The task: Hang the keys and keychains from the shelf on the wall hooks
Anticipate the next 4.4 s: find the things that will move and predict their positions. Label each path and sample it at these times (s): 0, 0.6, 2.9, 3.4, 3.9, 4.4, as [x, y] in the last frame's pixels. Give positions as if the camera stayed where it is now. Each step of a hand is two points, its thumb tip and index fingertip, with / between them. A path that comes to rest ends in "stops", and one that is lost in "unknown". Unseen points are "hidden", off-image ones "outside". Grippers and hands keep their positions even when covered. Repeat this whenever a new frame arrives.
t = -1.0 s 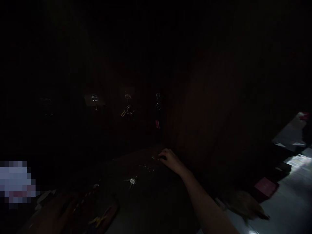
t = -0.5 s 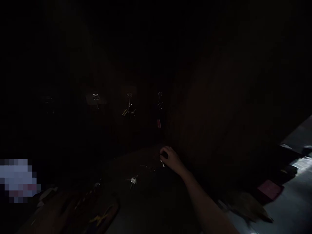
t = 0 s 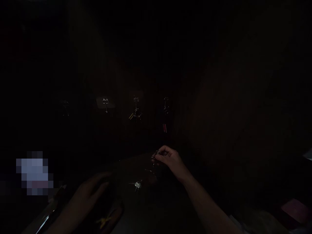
pink tag keychain: [156, 159] [147, 167] [165, 125] [162, 132] [164, 127] [164, 127]
right hand: [155, 155]/[158, 156] [145, 158]/[145, 158] [164, 120]/[168, 118] [166, 138]/[170, 130] [167, 154]/[166, 149] [161, 166]/[158, 162]

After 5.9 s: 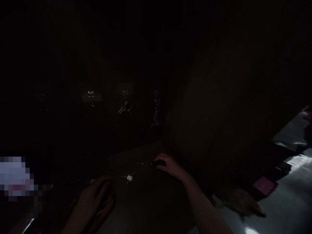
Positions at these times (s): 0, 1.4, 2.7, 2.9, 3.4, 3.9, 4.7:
blue fob keychain: [153, 164] [131, 174] [142, 166] [153, 153] [162, 115] [160, 113] [157, 116]
left hand: [107, 183]/[113, 180] [125, 189]/[125, 181] [107, 181]/[107, 174] [107, 180]/[109, 174] [109, 183]/[113, 175] [110, 182]/[114, 176] [110, 181]/[114, 178]
right hand: [157, 166]/[153, 162] [132, 168]/[138, 169] [141, 160]/[140, 165] [152, 147]/[152, 150] [161, 109]/[160, 111] [158, 103]/[158, 108] [159, 128]/[159, 125]

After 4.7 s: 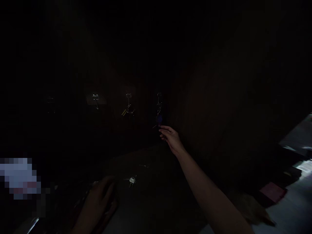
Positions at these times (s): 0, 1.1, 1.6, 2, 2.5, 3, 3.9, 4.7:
bunch of silver keys: [143, 165] [144, 165] [150, 160] [154, 157] [148, 150] [147, 151] [140, 113] [133, 112]
right hand: [161, 131]/[161, 127] [147, 166]/[145, 167] [149, 159]/[150, 161] [156, 150]/[156, 150] [153, 151]/[150, 145] [152, 150]/[148, 147] [140, 110]/[141, 107] [133, 115]/[133, 107]

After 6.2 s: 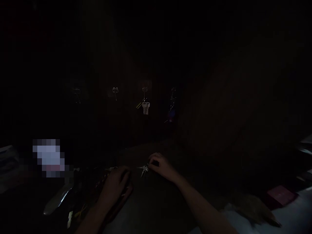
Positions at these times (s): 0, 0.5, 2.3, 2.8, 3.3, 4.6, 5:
bunch of silver keys: [145, 168] [162, 151] [159, 119] [153, 102] [149, 107] stops
dark strap keychain: hidden hidden [106, 169] [106, 169] [106, 169] [106, 169] [111, 163]
right hand: [149, 165]/[149, 166] [166, 145]/[164, 144] [158, 119]/[162, 117] [149, 100]/[147, 95] [148, 104]/[146, 99] [126, 170]/[122, 170] [127, 170]/[123, 170]

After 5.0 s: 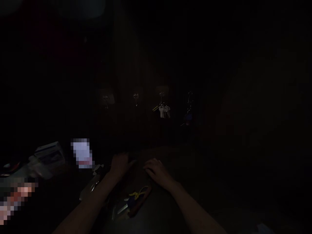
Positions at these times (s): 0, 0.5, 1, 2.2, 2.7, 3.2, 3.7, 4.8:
dark strap keychain: [131, 162] [135, 153] [134, 127] [136, 116] stops
red braided cord keychain: [123, 182] [123, 182] [123, 182] [123, 182] [123, 182] [123, 182] [123, 182] [148, 154]
left hand: [135, 160]/[131, 157] [137, 151]/[137, 152] [138, 126]/[136, 123] [140, 119]/[137, 118] [129, 138]/[129, 136] [110, 155]/[113, 158] [101, 187]/[108, 180] [106, 187]/[109, 188]
right hand: [146, 170]/[142, 170] [148, 166]/[144, 166] [149, 166]/[144, 167] [148, 166]/[144, 167] [148, 166]/[144, 167] [147, 166]/[144, 167] [143, 168]/[138, 166] [150, 154]/[153, 151]

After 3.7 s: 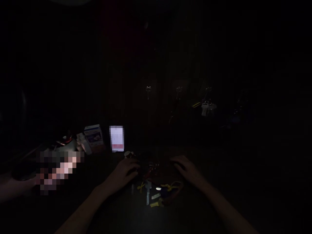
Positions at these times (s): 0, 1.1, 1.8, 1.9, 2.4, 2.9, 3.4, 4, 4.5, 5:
red braided cord keychain: [149, 175] [179, 151] [198, 138] [199, 131] [195, 100] [180, 110] [176, 118] stops
left hand: [138, 173]/[142, 168] [143, 173]/[144, 175] [180, 146]/[181, 146] [179, 136]/[180, 134] [175, 93]/[171, 94] [172, 106]/[169, 108] [175, 122]/[174, 119] [164, 144]/[166, 142] [160, 167]/[165, 166] [160, 186]/[160, 182]
right hand: [175, 164]/[169, 161] [187, 152]/[188, 150] [205, 135]/[203, 132] [207, 129]/[204, 128] [205, 107]/[204, 101] [186, 119]/[184, 114] [183, 133]/[181, 131] [184, 152]/[180, 150] [182, 164]/[178, 162] [181, 169]/[176, 167]

